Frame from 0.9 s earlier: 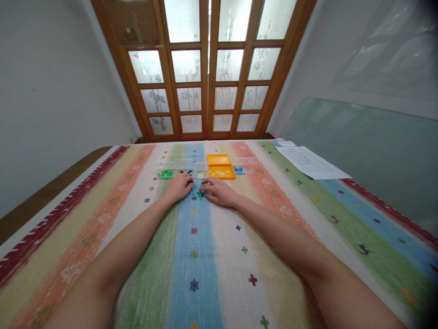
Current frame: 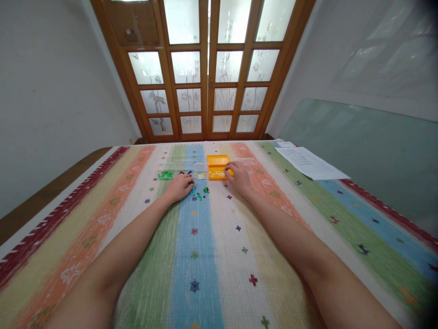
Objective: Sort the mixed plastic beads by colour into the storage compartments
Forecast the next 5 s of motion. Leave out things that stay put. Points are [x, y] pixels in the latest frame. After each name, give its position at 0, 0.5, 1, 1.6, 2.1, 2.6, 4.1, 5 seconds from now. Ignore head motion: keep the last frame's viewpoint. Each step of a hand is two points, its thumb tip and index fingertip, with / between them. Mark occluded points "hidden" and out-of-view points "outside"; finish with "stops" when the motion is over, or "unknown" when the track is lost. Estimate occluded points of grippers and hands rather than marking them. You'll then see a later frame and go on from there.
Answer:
blue bead: [225, 171] [238, 168] hidden hidden hidden hidden hidden hidden
dark brown bead: hidden hidden [198, 190] [182, 173] [180, 172] hidden hidden hidden
green bead: hidden hidden hidden hidden hidden hidden [199, 191] [171, 170]
left hand: [193, 184]/[194, 186] [196, 192]/[199, 192] [197, 193]/[199, 194] [181, 174]/[182, 174] [178, 173]/[179, 174] [184, 176]/[187, 176] [198, 195]/[200, 197] [171, 169]/[173, 169]
right hand: [226, 171]/[224, 172] [241, 167]/[240, 168] [228, 173]/[226, 173] [226, 174]/[224, 174] [225, 175]/[222, 175] [223, 176]/[220, 177] stops

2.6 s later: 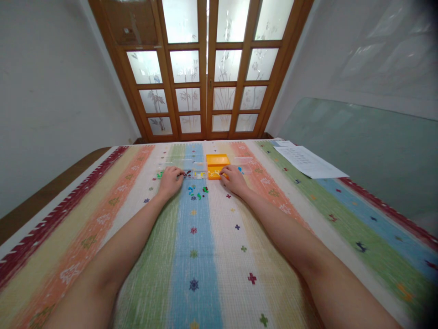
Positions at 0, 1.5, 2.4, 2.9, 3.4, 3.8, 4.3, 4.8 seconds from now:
green bead: hidden [198, 191] [170, 169] [170, 169] hidden hidden hidden hidden
left hand: [183, 176]/[186, 175] [197, 194]/[199, 196] [170, 169]/[172, 169] [169, 171]/[171, 170] [188, 187]/[193, 187] [189, 195]/[194, 195] [191, 195]/[194, 195] [193, 195]/[193, 195]

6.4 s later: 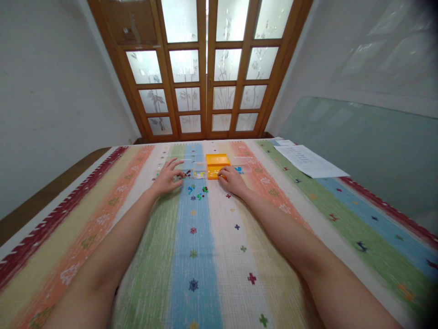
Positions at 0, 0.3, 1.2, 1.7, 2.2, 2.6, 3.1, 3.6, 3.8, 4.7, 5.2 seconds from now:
green bead: [183, 178] [172, 172] [170, 171] hidden hidden hidden hidden hidden hidden hidden hidden
dark brown bead: hidden hidden hidden hidden hidden [199, 189] [189, 174] [181, 171] [182, 171] hidden hidden
left hand: [181, 180]/[183, 179] [171, 174]/[173, 172] [169, 174]/[171, 172] [179, 175]/[182, 173] [198, 191]/[203, 192] [197, 191]/[199, 191] [189, 177]/[191, 177] [182, 172]/[183, 173] [181, 173]/[183, 172] [187, 178]/[191, 175] [190, 182]/[195, 179]
right hand: [221, 177]/[218, 178] [221, 177]/[218, 176] [219, 178]/[217, 178] [209, 191]/[205, 191] [210, 190]/[206, 189] [209, 190]/[206, 189] [209, 190]/[206, 189] [208, 190]/[205, 189] [209, 190]/[205, 189] [205, 195]/[200, 196] [206, 191]/[204, 193]

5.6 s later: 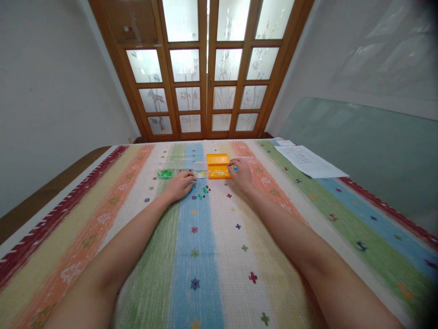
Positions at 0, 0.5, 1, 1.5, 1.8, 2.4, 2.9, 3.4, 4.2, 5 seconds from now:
blue bead: [229, 167] [243, 165] [239, 166] hidden hidden hidden hidden hidden hidden hidden
dark brown bead: hidden hidden hidden hidden [206, 186] [179, 171] [180, 170] hidden hidden hidden
left hand: [193, 184]/[198, 182] [202, 192]/[209, 190] [208, 200]/[214, 196] [208, 198]/[214, 193] [204, 191]/[210, 186] [176, 171]/[180, 170] [176, 171]/[181, 169] [189, 177]/[193, 174] [203, 191]/[209, 186] [200, 185]/[205, 180]
right hand: [230, 168]/[228, 168] [245, 165]/[243, 165] [241, 166]/[239, 167] [227, 170]/[225, 171] [224, 173]/[221, 173] [223, 174]/[220, 175] stops

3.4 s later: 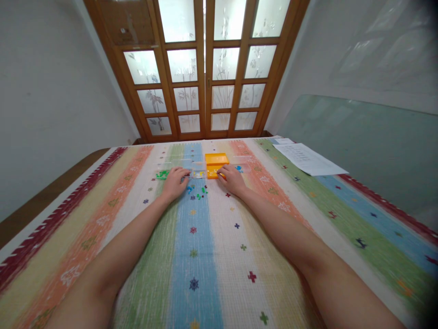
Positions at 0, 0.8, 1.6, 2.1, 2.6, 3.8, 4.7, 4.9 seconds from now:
blue bead: hidden hidden hidden hidden hidden [198, 183] [229, 166] hidden
left hand: [188, 178]/[192, 174] [202, 191]/[208, 186] [199, 186]/[203, 180] [186, 177]/[189, 170] [192, 183]/[196, 177] [188, 180]/[192, 174] stops
right hand: [219, 175]/[217, 176] [220, 175]/[218, 176] [219, 175]/[217, 176] [216, 178]/[214, 180] [208, 191]/[206, 190] [202, 189]/[195, 184] [229, 166]/[226, 169] [208, 179]/[205, 178]

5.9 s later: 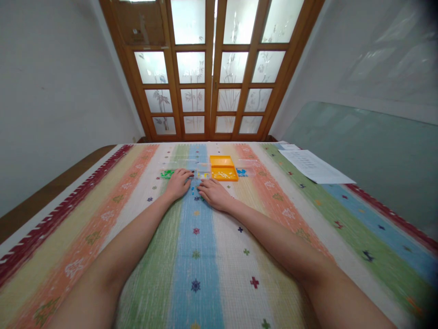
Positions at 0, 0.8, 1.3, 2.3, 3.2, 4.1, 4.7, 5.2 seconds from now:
blue bead: [198, 188] [239, 167] [241, 169] hidden hidden hidden hidden hidden
left hand: [190, 180]/[195, 176] [192, 180]/[196, 177] [196, 187]/[200, 186] [196, 178]/[200, 176] [203, 188]/[207, 187] [200, 192]/[205, 195] [202, 192]/[202, 191] [197, 184]/[198, 184]
right hand: [199, 193]/[196, 190] [241, 164]/[239, 170] [243, 166]/[241, 172] [236, 169]/[234, 173] [234, 170]/[232, 174] stops

